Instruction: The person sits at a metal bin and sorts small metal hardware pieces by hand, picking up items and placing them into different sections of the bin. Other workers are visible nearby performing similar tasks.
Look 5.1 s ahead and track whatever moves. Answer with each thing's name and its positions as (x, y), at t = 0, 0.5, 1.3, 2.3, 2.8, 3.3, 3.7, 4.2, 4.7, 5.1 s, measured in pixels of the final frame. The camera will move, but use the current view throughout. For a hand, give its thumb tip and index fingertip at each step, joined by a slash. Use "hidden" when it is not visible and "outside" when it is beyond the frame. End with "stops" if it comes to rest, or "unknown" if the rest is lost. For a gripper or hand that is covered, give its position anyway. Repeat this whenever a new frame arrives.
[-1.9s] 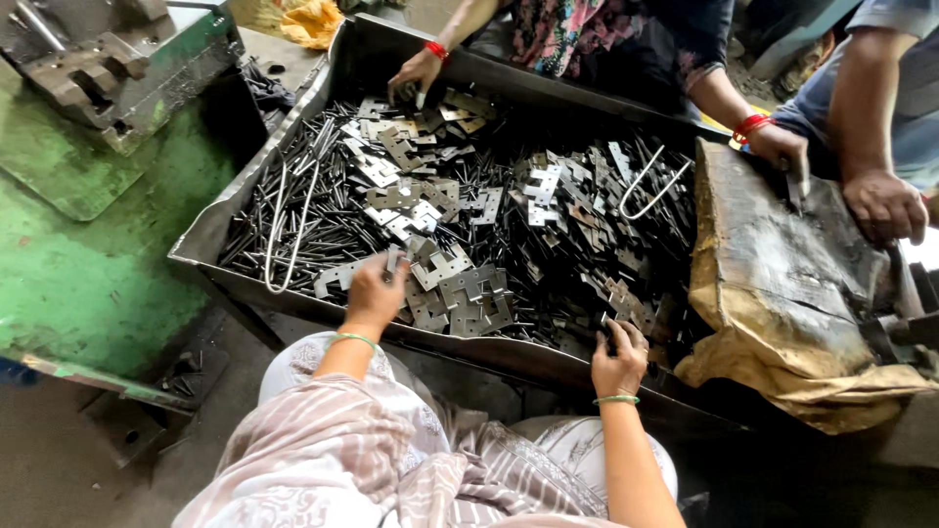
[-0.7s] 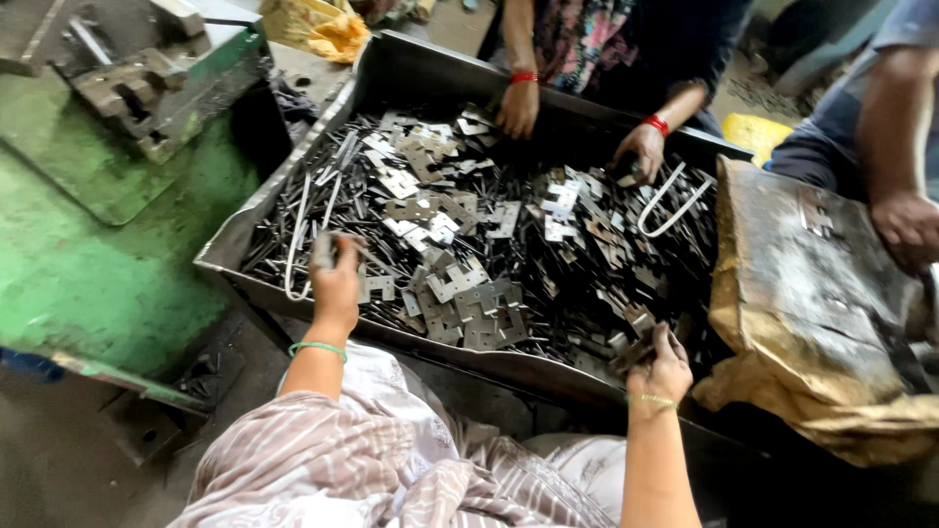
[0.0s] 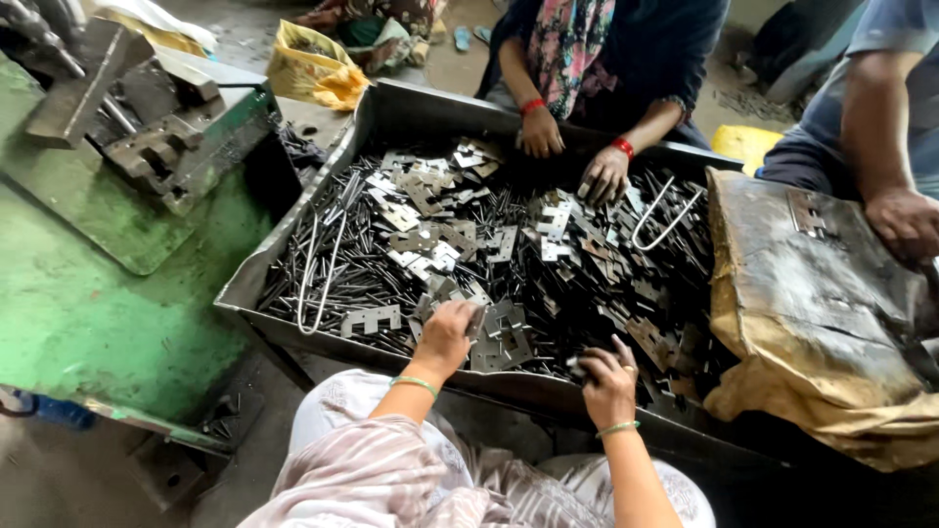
notched steel hinge leaf: (474, 318) (482, 322) (520, 373) (804, 281) (827, 295) (827, 295) (827, 295) hidden hidden hidden
dark steel hinge leaf: (581, 367) (578, 356) (525, 365) (743, 329) (862, 309) (862, 309) hidden hidden hidden hidden
shiny steel hinge leaf: hidden hidden hidden hidden hidden (416, 319) (402, 315) (373, 297) (377, 310) (450, 341)
dark steel hinge leaf: hidden hidden hidden hidden hidden hidden hidden hidden (585, 319) (549, 310)
left hand: (463, 327)/(474, 309) (461, 333)/(477, 314) (486, 340)/(515, 338) (432, 336)/(408, 298) (418, 310)/(405, 293) (426, 329)/(411, 317) (412, 307)/(408, 307) (317, 292)/(355, 286) (313, 301)/(367, 283) (408, 307)/(462, 312)
right hand: (592, 370)/(582, 356) (590, 362)/(583, 351) (536, 370)/(539, 330) (796, 314)/(803, 281) (589, 355)/(590, 341) (592, 356)/(595, 349) (644, 346)/(644, 307) (575, 350)/(579, 323) (585, 324)/(591, 312) (546, 327)/(555, 303)

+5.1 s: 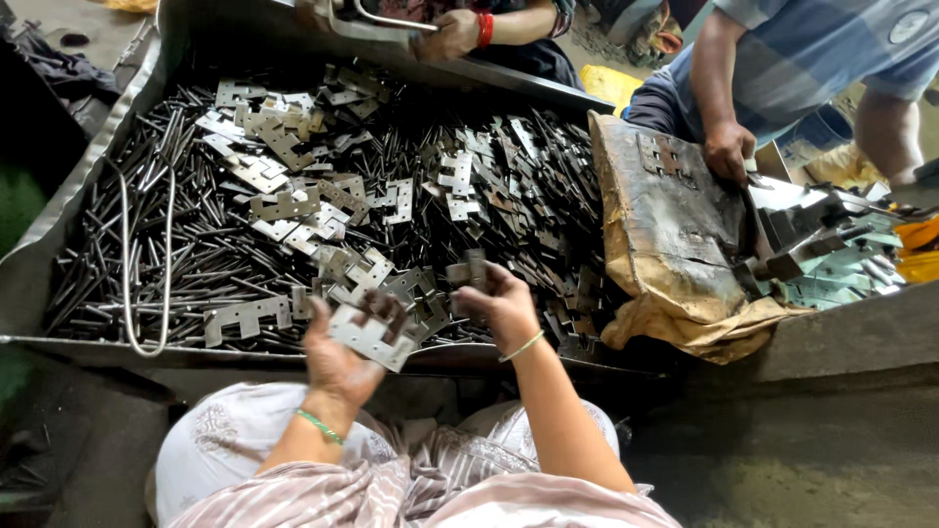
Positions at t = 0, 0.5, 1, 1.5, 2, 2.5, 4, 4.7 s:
shiny steel hinge leaf: (370, 336) (413, 338) (672, 227) (679, 241) (679, 241) (679, 241) hidden hidden
dark steel hinge leaf: (469, 279) (433, 324) (656, 227) (703, 243) (703, 243) (703, 243) hidden hidden
notched steel hinge leaf: hidden hidden hidden (294, 292) (325, 313) (149, 289) hidden (306, 300)
dark steel hinge leaf: hidden hidden hidden hidden (538, 272) (535, 292) (506, 305) (470, 309)
left hand: (301, 297)/(370, 292) (410, 337)/(414, 309) (316, 311)/(280, 299) (303, 299)/(290, 283) (337, 317)/(332, 305) (208, 297)/(173, 256) (270, 265)/(272, 262) (325, 278)/(345, 271)
right hand: (462, 294)/(468, 267) (459, 333)/(445, 304) (656, 241)/(677, 213) (576, 256)/(579, 240) (545, 278)/(541, 262) (535, 291)/(540, 281) (510, 299)/(518, 281) (485, 308)/(488, 269)

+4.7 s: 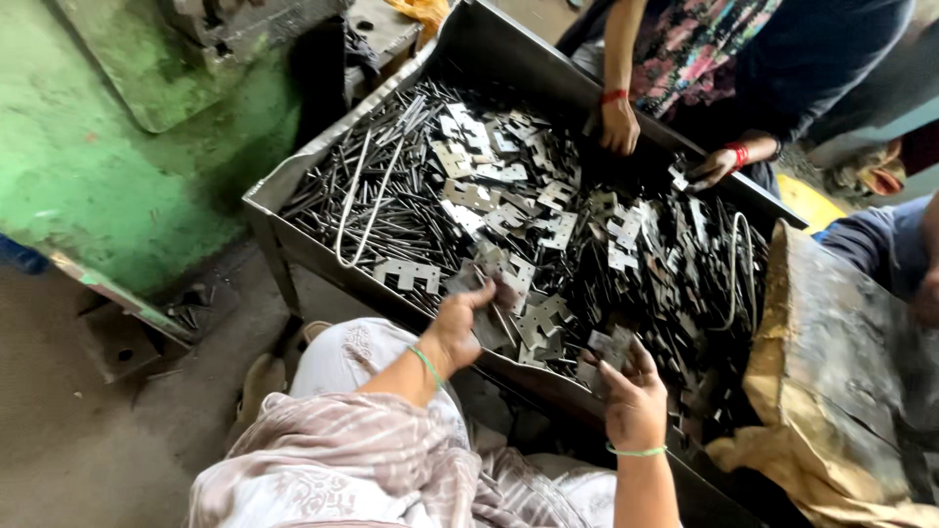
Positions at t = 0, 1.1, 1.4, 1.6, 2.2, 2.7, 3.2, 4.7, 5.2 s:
notched steel hinge leaf: (481, 286) (827, 394) (836, 401) (836, 401) hidden hidden hidden hidden hidden
dark steel hinge leaf: (607, 356) (823, 405) (873, 416) (873, 416) hidden hidden hidden hidden hidden
notched steel hinge leaf: hidden hidden (412, 253) (394, 260) (447, 281) (441, 271) (435, 273) (821, 371) (842, 404)
dark steel hinge leaf: hidden hidden hidden (594, 369) (596, 370) (600, 366) (595, 371) (810, 374) (870, 415)
notched steel hinge leaf: hidden hidden hidden hidden hidden hidden hidden (499, 267) (518, 260)
left hand: (485, 278)/(503, 279) (433, 308)/(426, 289) (424, 258)/(416, 247) (362, 230)/(371, 223) (448, 288)/(433, 281) (430, 275)/(431, 274) (426, 274)/(423, 272) (493, 331)/(500, 305) (505, 294)/(511, 285)
right hand: (607, 366)/(623, 333) (810, 409)/(825, 384) (626, 364)/(638, 346) (600, 368)/(615, 353) (596, 374)/(626, 343) (601, 375)/(618, 351) (606, 379)/(615, 370) (802, 393)/(832, 371) (663, 366)/(674, 354)

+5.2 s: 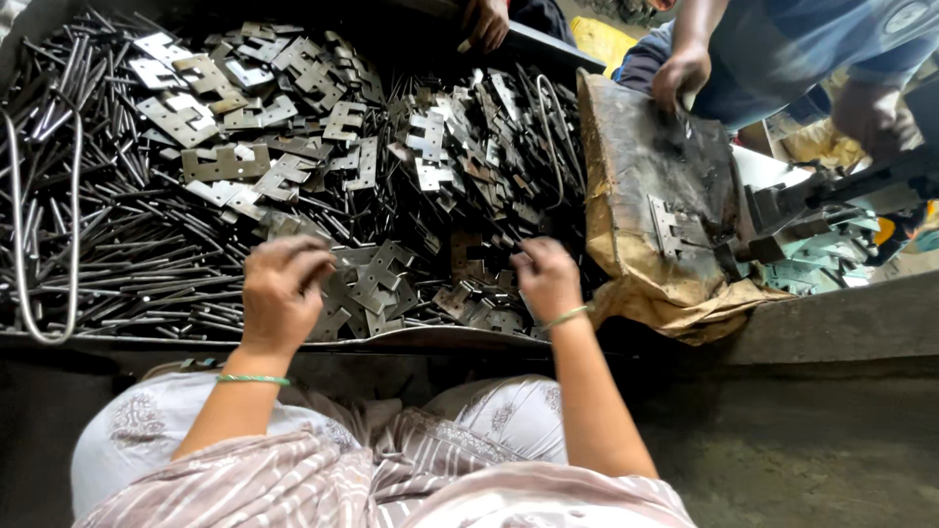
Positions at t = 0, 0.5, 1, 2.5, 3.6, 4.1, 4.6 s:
notched steel hinge leaf: (298, 238) (101, 226) (223, 284) (500, 253) (650, 238) hidden hidden
dark steel hinge leaf: hidden (468, 294) (499, 277) (494, 287) (671, 240) hidden hidden
notched steel hinge leaf: hidden hidden hidden hidden (92, 251) (214, 289) (311, 320)
rusty steel hinge leaf: hidden hidden hidden hidden (492, 279) (484, 262) (445, 279)
left hand: (319, 269)/(321, 257) (157, 243)/(140, 196) (211, 293)/(210, 296) (364, 324)/(338, 278) (163, 236)/(167, 237) (211, 265)/(212, 266) (337, 279)/(345, 264)
right hand: (522, 262)/(527, 246) (463, 302)/(465, 282) (507, 272)/(513, 268) (520, 288)/(515, 258) (497, 285)/(508, 282) (493, 268)/(504, 248) (461, 311)/(452, 293)

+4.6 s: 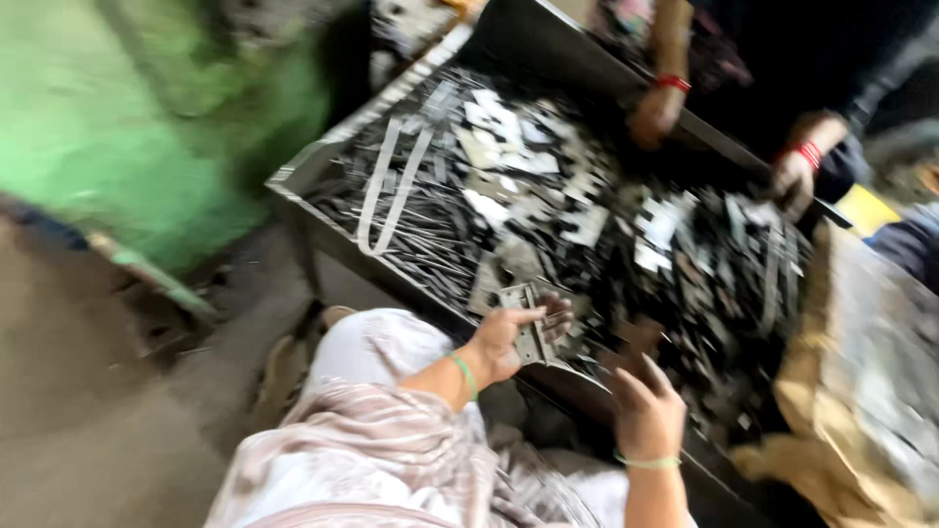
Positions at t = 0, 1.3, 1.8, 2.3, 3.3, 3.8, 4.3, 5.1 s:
notched steel hinge leaf: (522, 321) (867, 410) (894, 437) stops
rusty steel hinge leaf: (638, 349) (860, 420) (931, 459) stops
notched steel hinge leaf: hidden hidden (542, 307) (528, 305) (498, 264) (483, 242) (504, 274) (691, 386)
rusty steel hinge leaf: hidden hidden hidden (658, 354) (667, 401) (677, 397) (648, 375) (697, 413)
thin steel hinge pin: hidden hidden hidden hidden hidden (475, 240) (512, 286) hidden
left hand: (542, 306)/(553, 299) (526, 346)/(536, 288) (532, 317)/(538, 301) (534, 314)/(539, 305) (483, 279)/(488, 276) (505, 256)/(492, 245) (495, 247)/(508, 250) (566, 358)/(570, 324)
right hand: (621, 390)/(624, 369) (851, 427)/(896, 414) (670, 360)/(690, 342) (642, 356)/(668, 353) (667, 392)/(674, 389) (702, 406)/(708, 403) (648, 395)/(650, 379) (691, 407)/(681, 374)

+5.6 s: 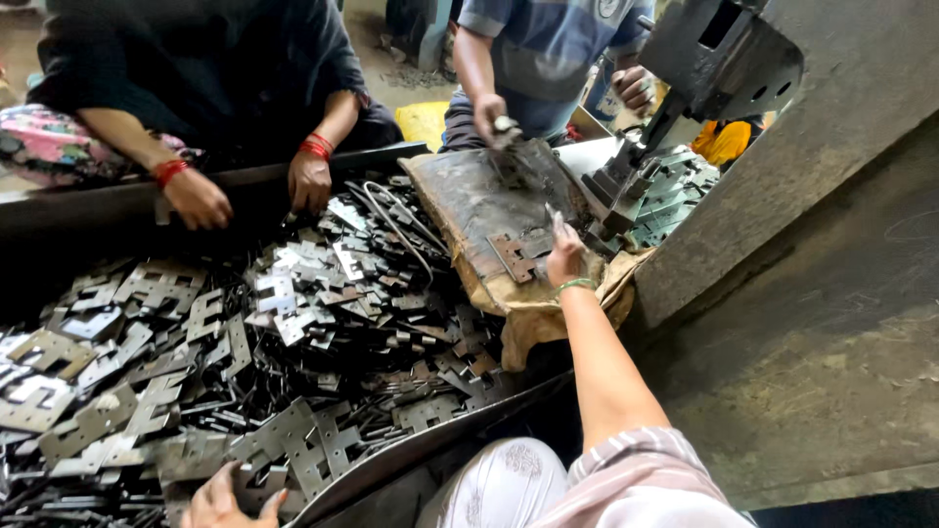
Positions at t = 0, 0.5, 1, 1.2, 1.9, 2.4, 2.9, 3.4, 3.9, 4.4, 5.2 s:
notched steel hinge leaf: (555, 220) (542, 258) (542, 258) (542, 258) (542, 258) (542, 258) (542, 258) (542, 258) (542, 258) hidden hidden
rusty steel hinge leaf: (486, 329) (560, 250) (560, 250) (560, 250) (560, 250) (560, 250) hidden hidden hidden hidden hidden
notched steel hinge leaf: hidden hidden (254, 496) outside outside outside outside (442, 321) (490, 288) (529, 262) hidden
notched steel hinge leaf: hidden hidden hidden hidden (404, 399) (411, 404) outside (451, 336) (506, 294) (550, 261) hidden
notched steel hinge leaf: hidden hidden hidden hidden hidden hidden hidden (199, 465) (175, 496) outside hidden
left hand: (281, 494)/(231, 463) (262, 469)/(227, 445) (278, 493)/(262, 486) (253, 503)/(247, 496) outside (169, 508)/(176, 500) (308, 517)/(303, 468) (219, 480)/(169, 480) (183, 498)/(166, 496) outside outside/(172, 527)
right hand: (558, 236)/(555, 207) (469, 315)/(464, 299) (418, 403)/(405, 382) (420, 387)/(411, 383) (423, 392)/(424, 373) (422, 384)/(411, 368) (357, 511)/(304, 479) (456, 341)/(455, 306) (498, 285)/(482, 253) (435, 334)/(424, 318) unknown

